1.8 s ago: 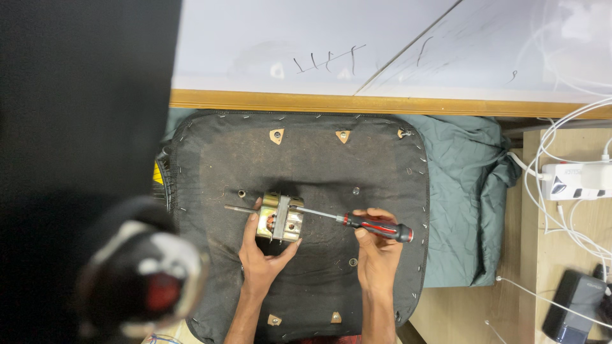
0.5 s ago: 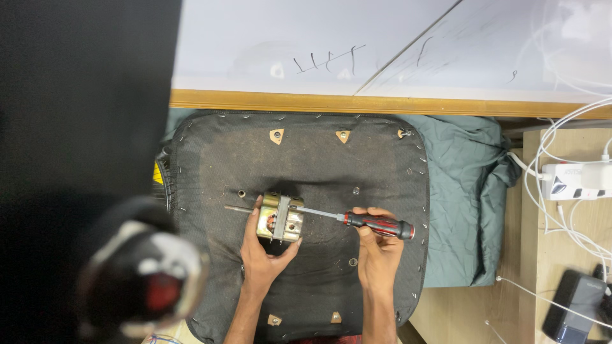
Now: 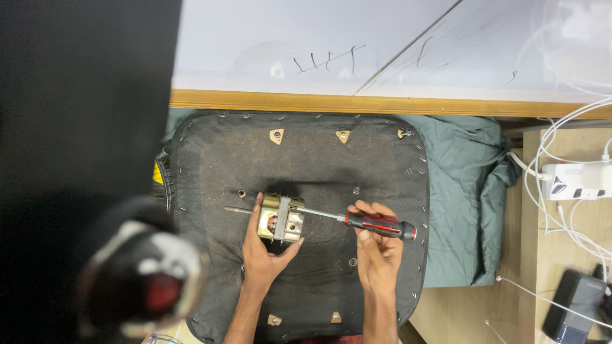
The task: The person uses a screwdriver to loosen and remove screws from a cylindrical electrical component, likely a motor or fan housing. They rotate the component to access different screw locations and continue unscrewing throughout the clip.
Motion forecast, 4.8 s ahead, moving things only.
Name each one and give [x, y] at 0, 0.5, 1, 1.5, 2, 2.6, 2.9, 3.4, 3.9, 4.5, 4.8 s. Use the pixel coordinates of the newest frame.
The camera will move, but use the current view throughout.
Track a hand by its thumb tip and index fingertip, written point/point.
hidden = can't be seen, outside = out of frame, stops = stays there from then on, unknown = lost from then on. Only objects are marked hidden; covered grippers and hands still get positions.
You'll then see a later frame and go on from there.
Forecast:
brass-colored cylindrical electric motor: [281, 219] [281, 219] [281, 219] [281, 219] [281, 219] [279, 217] [273, 215] [261, 218] [262, 217] [266, 214] [267, 214]
red and black screwdriver: [362, 222] [363, 221] [362, 221] [362, 222] [363, 225] [375, 223] [364, 228] [354, 243] [349, 234] [351, 226] [353, 229]
left hand: [300, 239]/[256, 204] [300, 239]/[257, 206] [300, 239]/[258, 206] [300, 238]/[257, 207] [300, 239]/[258, 207] [288, 239]/[249, 210] [283, 236]/[243, 209] [275, 235]/[235, 217] [282, 236]/[236, 219] [292, 239]/[240, 218] [291, 241]/[241, 217]
right hand: [362, 234]/[374, 212] [363, 233]/[376, 210] [361, 227]/[373, 207] [362, 235]/[376, 211] [363, 228]/[374, 211] [392, 221]/[384, 216] [382, 228]/[375, 221] [373, 245]/[365, 234] [363, 238]/[359, 229] [365, 232]/[360, 219] [371, 229]/[363, 222]

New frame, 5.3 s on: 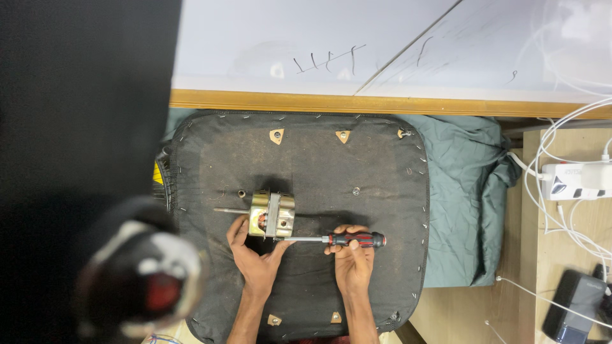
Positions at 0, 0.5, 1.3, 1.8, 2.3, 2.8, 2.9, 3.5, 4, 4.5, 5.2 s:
brass-colored cylindrical electric motor: [273, 215] [272, 215] [271, 215] [272, 214] [271, 213] [271, 213] [270, 213] [275, 214] [276, 215] [278, 217] [283, 231]
red and black screwdriver: [339, 239] [349, 251] [344, 244] [344, 247] [344, 244] [344, 233] [343, 235] [368, 247] [387, 261] [372, 262] [387, 257]
left hand: [291, 241]/[245, 225] [293, 239]/[245, 222] [279, 239]/[244, 209] [281, 237]/[244, 208] [280, 237]/[244, 209] [281, 236]/[245, 208] [281, 235]/[245, 208] [280, 235]/[246, 205] [281, 236]/[246, 206] [305, 226]/[251, 207] [278, 241]/[278, 212]
right hand: [353, 241]/[349, 232] [366, 238]/[355, 237] [355, 251]/[351, 231] [340, 255]/[353, 241] [341, 250]/[345, 232] [337, 239]/[346, 222] [338, 242]/[347, 221] [381, 245]/[379, 231] [378, 261]/[402, 248] [354, 259]/[368, 250] [372, 252]/[388, 245]

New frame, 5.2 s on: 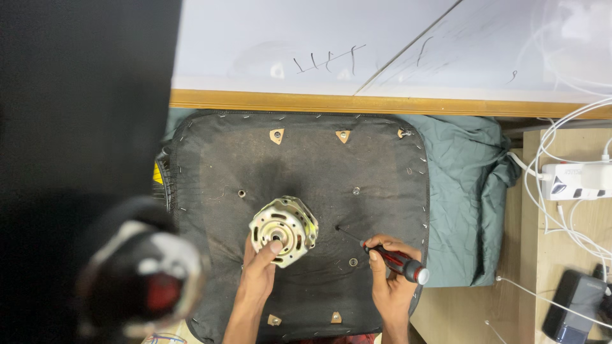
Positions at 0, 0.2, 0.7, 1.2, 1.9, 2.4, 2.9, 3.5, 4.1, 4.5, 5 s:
brass-colored cylindrical electric motor: [283, 231] [280, 218] [269, 226] [292, 254] [306, 254] [309, 225] [311, 220] [312, 224] [312, 224] [312, 222] [297, 208]
red and black screwdriver: [387, 257] [385, 259] [370, 273] [350, 260] [346, 247] [344, 236] [345, 233] [382, 242] [384, 269] [380, 270] [348, 237]
left hand: [278, 241]/[278, 212] [272, 224]/[278, 208] [254, 232]/[276, 217] [283, 276]/[286, 222] [314, 276]/[300, 226] [309, 241]/[324, 228] [303, 244]/[320, 230] [328, 242]/[299, 199] [328, 239]/[297, 203] [328, 238]/[295, 202] [318, 224]/[275, 188]
right hand: [373, 252]/[388, 245] [371, 255]/[386, 248] [352, 267]/[361, 263] [323, 261]/[330, 237] [337, 260]/[329, 227] [308, 256]/[328, 214] [310, 243]/[329, 208] [368, 245]/[390, 229] [373, 277]/[402, 258] [370, 276]/[395, 257] [330, 244]/[360, 222]

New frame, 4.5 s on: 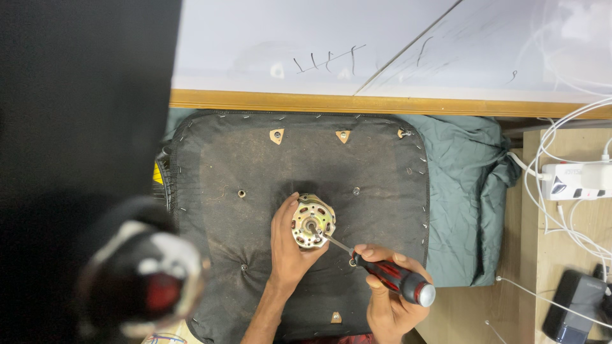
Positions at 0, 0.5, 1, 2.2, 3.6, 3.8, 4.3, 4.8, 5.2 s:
brass-colored cylindrical electric motor: [313, 222] [297, 207] stops
red and black screwdriver: [381, 269] [348, 237] [351, 228] [359, 233] [352, 242] [359, 232] [357, 232] [357, 244] [360, 238]
left hand: [329, 238]/[296, 202] [318, 224]/[276, 188] [316, 222]/[290, 188] stops
right hand: [370, 275]/[396, 257] [331, 243]/[361, 221] [327, 246]/[355, 213] [331, 244]/[347, 216] [326, 246]/[342, 220] [326, 246]/[352, 218] [331, 241]/[349, 213] [324, 248]/[349, 219] [325, 249]/[348, 217]

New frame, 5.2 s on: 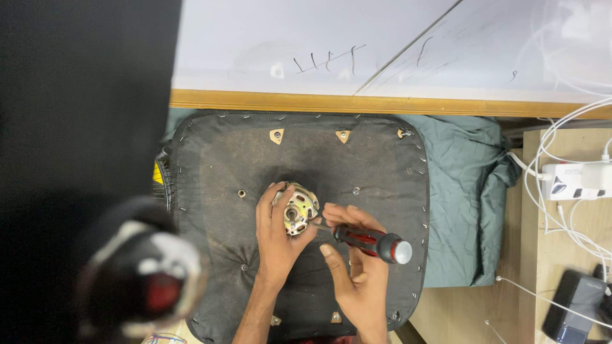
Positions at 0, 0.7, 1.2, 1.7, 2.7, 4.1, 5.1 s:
red and black screwdriver: [360, 238] [360, 238] [348, 243] [344, 250] [350, 238] [353, 239] [358, 237]
left hand: [316, 221]/[291, 189] [316, 222]/[290, 190] [318, 222]/[291, 189] [318, 221]/[293, 189] [316, 230]/[275, 191] stops
right hand: [325, 249]/[348, 217] [325, 245]/[346, 215] [322, 247]/[333, 222] [317, 245]/[339, 222] [321, 247]/[336, 222] [321, 241]/[339, 217] [328, 238]/[349, 216]

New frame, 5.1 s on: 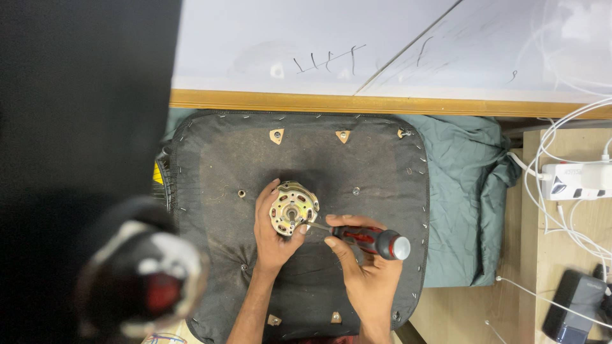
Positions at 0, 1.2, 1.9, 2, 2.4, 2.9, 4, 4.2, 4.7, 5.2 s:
red and black screwdriver: [358, 237] [361, 241] [354, 250] [354, 244] [356, 242] [359, 251] [361, 243] [366, 246] [356, 249] [363, 241]
left hand: [305, 222]/[276, 191] [309, 225]/[277, 190] [312, 230]/[278, 197] [315, 231]/[277, 197] [312, 229]/[279, 197] stops
right hand: [328, 238]/[349, 215] [327, 249]/[349, 218] [322, 255]/[343, 230] [327, 253]/[345, 227] [330, 249]/[344, 226] [327, 254]/[348, 228] [335, 253]/[352, 225] [333, 252]/[359, 221] [330, 251]/[351, 222] [331, 254]/[352, 222]

